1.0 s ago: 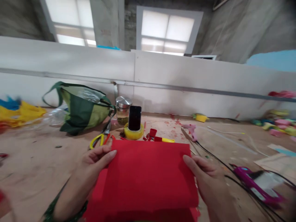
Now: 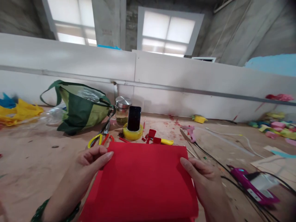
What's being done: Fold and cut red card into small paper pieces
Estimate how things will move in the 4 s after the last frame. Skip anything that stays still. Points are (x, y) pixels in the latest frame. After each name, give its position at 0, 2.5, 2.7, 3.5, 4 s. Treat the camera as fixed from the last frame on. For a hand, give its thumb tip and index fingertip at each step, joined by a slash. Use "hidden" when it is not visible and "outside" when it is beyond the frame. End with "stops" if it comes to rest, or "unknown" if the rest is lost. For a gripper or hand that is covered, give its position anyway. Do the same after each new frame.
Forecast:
folded red card sheet: (146, 178) (142, 183) (144, 184) (145, 188) (143, 189)
left hand: (114, 153)/(110, 158) (141, 209)/(144, 173) (140, 214)/(144, 172) (138, 219)/(145, 172) outside/(149, 178)
right hand: (179, 161)/(178, 167) (145, 219)/(142, 219) outside unknown

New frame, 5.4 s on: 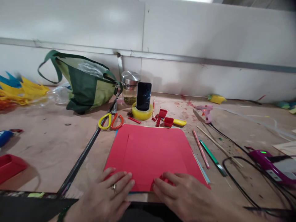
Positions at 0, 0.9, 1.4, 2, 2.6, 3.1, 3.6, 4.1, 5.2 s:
folded red card sheet: (156, 162) (149, 162) (153, 164) (156, 162) (155, 165) (158, 168) (161, 171) (160, 171) (158, 169)
green craft knife: (213, 158) (213, 158) (213, 158) (218, 150) (221, 162) (207, 167) (224, 199) (216, 195) (206, 192)
left hand: (128, 196)/(136, 184) (149, 176)/(144, 144) (138, 186)/(137, 145) (168, 160)/(160, 138) (167, 159)/(159, 143) unknown
right hand: (164, 201)/(156, 193) (152, 184)/(149, 150) (186, 188)/(176, 159) (224, 160)/(226, 165) (225, 165)/(219, 166) (219, 170)/(210, 171) (225, 202)/(217, 198) (225, 201)/(209, 188) (223, 201)/(206, 188)

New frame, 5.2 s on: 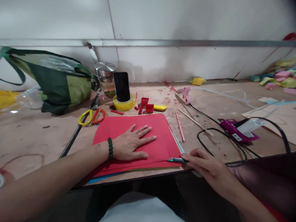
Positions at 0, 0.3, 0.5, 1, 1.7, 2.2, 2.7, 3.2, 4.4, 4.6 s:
green craft knife: (180, 160) (179, 161) (177, 161) (171, 163) (163, 165) (155, 166) (158, 165) (151, 166) (142, 167) (143, 167)
right hand: (193, 164)/(181, 158) (193, 165)/(181, 158) (191, 165)/(179, 159) (188, 167)/(176, 161) (181, 169)/(169, 162) (172, 170)/(162, 163) (173, 169)/(164, 162) (170, 171)/(162, 167) (160, 169)/(154, 164) (161, 170)/(153, 165)

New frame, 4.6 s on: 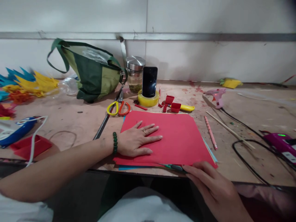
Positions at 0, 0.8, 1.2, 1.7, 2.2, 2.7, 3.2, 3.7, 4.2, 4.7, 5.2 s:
green craft knife: (176, 168) (175, 167) (171, 166) (166, 167) (166, 167) (163, 167) (159, 168) (151, 168) (150, 173) (214, 131) (231, 136)
right hand: (191, 174)/(183, 167) (193, 175)/(184, 168) (190, 176)/(181, 168) (185, 175)/(176, 169) (184, 174)/(175, 167) (181, 173)/(172, 167) (177, 174)/(168, 168) (172, 172)/(163, 167) (173, 179)/(163, 172) (230, 140)/(221, 134) (191, 167)/(184, 150)

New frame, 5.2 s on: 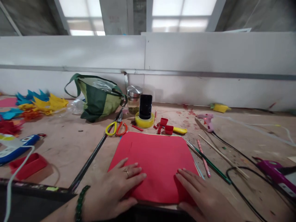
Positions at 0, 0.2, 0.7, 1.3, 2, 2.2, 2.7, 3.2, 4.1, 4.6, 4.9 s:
folded red card sheet: (157, 174) (157, 177) (159, 172) (158, 171) (151, 163) (151, 159) (161, 161) (163, 164) (163, 170) (159, 163) (163, 137)
left hand: (133, 199)/(148, 177) (129, 204)/(146, 179) (144, 194)/(150, 172) (152, 170)/(147, 179) (153, 168)/(146, 174) (151, 166)/(147, 164) (164, 149)/(160, 136) (167, 157)/(166, 153) (170, 158)/(168, 158) (166, 148)/(165, 152) (164, 124)/(159, 133)
right hand: (183, 197)/(175, 176) (189, 200)/(177, 180) (188, 189)/(179, 190) (171, 170)/(171, 158) (160, 167)/(166, 163) (159, 161)/(164, 161) (175, 159)/(183, 161) (177, 162)/(186, 166) (181, 166)/(189, 174) (185, 150)/(188, 155) (213, 118)/(201, 105)

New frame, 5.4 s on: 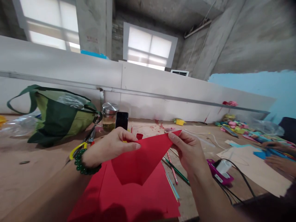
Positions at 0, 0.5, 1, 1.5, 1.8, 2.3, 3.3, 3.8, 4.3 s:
folded red card sheet: (142, 158) (144, 154) (139, 161) (139, 163) (138, 165) (138, 162) (120, 190) (121, 192) (125, 197)
left hand: (142, 146)/(137, 155) (141, 146)/(138, 154) (142, 147)/(133, 153) (142, 149)/(133, 156) (142, 149)/(133, 156) (141, 150)/(134, 158) (122, 172)/(117, 169) (125, 175)/(142, 173) (131, 187)/(135, 188)
right hand: (169, 134)/(166, 134) (174, 135)/(172, 134) (175, 137)/(177, 136) (174, 139)/(177, 140) (175, 141)/(177, 140) (176, 144)/(180, 142) (142, 161)/(148, 166) (143, 163)/(147, 160) (143, 163)/(147, 160)

